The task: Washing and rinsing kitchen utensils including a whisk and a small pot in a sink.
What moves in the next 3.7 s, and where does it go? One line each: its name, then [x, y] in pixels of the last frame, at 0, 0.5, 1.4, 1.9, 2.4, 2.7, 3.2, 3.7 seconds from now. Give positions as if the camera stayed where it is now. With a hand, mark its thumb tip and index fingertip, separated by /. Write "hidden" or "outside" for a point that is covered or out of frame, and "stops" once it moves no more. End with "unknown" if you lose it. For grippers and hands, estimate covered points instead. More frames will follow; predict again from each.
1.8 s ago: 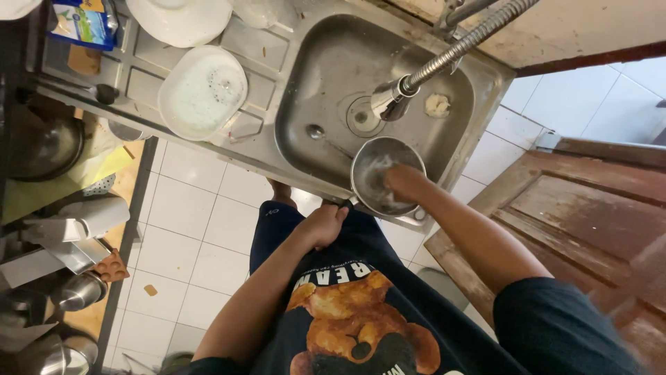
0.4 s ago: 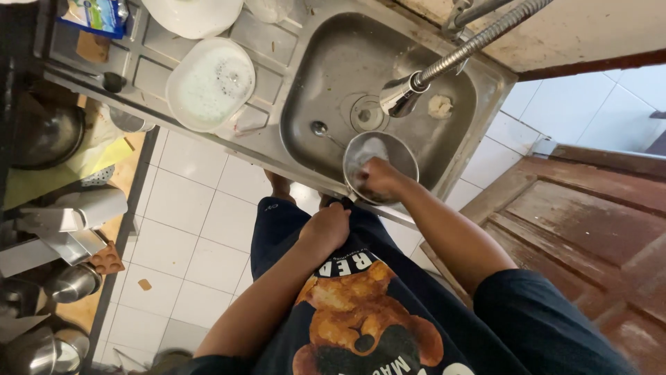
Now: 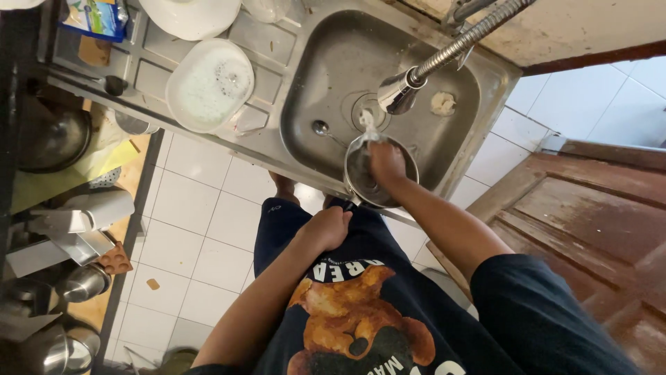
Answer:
small steel saucepan with black handle: [381, 171] [380, 167] [375, 166] [379, 167] [371, 162] [375, 169] [366, 162] [365, 157]
olive-green scouring pad: [373, 144] [382, 152] [364, 152] [368, 153] [352, 151] [365, 170] [348, 153] [369, 146]
left hand: [351, 210]/[339, 220] [344, 205]/[338, 217] [343, 215]/[335, 226] [345, 208]/[336, 218] [341, 204]/[331, 216] [340, 209]/[331, 221] [339, 208]/[327, 218] [333, 195]/[323, 204]
right hand: [374, 150]/[376, 158] [388, 176]/[388, 172] [356, 157]/[357, 161] [368, 180]/[367, 183] [349, 151]/[349, 149] [374, 197]/[370, 192] [347, 158]/[346, 155] [382, 150]/[385, 147]

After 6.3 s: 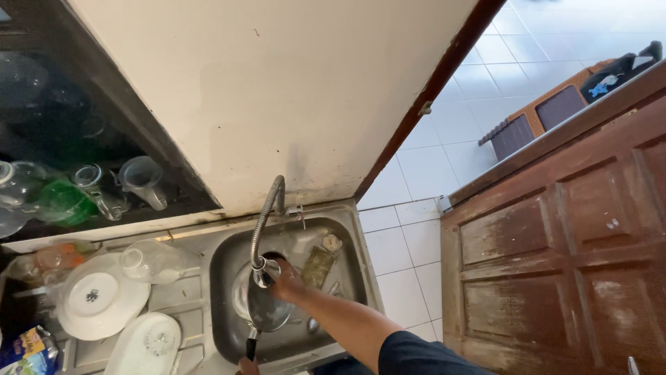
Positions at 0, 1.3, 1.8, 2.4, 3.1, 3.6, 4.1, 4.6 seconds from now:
small steel saucepan with black handle: hidden hidden hidden [263, 291] [261, 297] [269, 294] [289, 301] [269, 295]
right hand: [273, 263]/[265, 259] [258, 288]/[261, 264] [246, 293]/[247, 291] [270, 306]/[283, 293] [264, 266]/[259, 271] [272, 274]/[293, 254] [255, 298]/[258, 297] [247, 297]/[238, 275]

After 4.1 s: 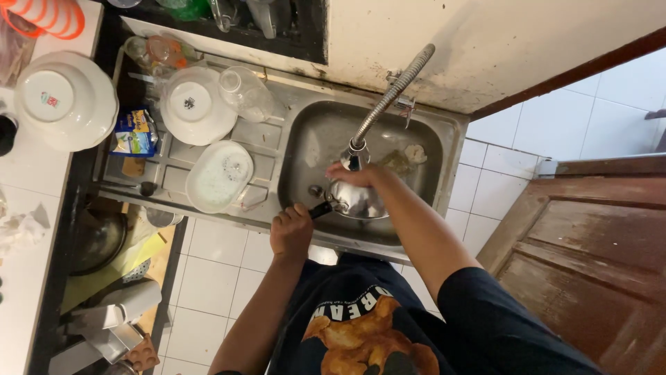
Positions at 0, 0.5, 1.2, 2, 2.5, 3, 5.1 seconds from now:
small steel saucepan with black handle: [359, 194] [342, 179] [341, 166] [354, 175] [309, 169] [319, 165] [337, 204]
left hand: [297, 207]/[301, 221] [270, 199]/[276, 208] [323, 227]/[318, 237] [337, 248]/[335, 257] [319, 230]/[319, 241] [327, 252]/[319, 242] outside
right hand: [328, 175]/[329, 175] [323, 171]/[321, 146] [362, 158]/[357, 162] [326, 187]/[328, 174] [409, 129]/[418, 105] [429, 90]/[425, 89] [350, 220]/[352, 227]

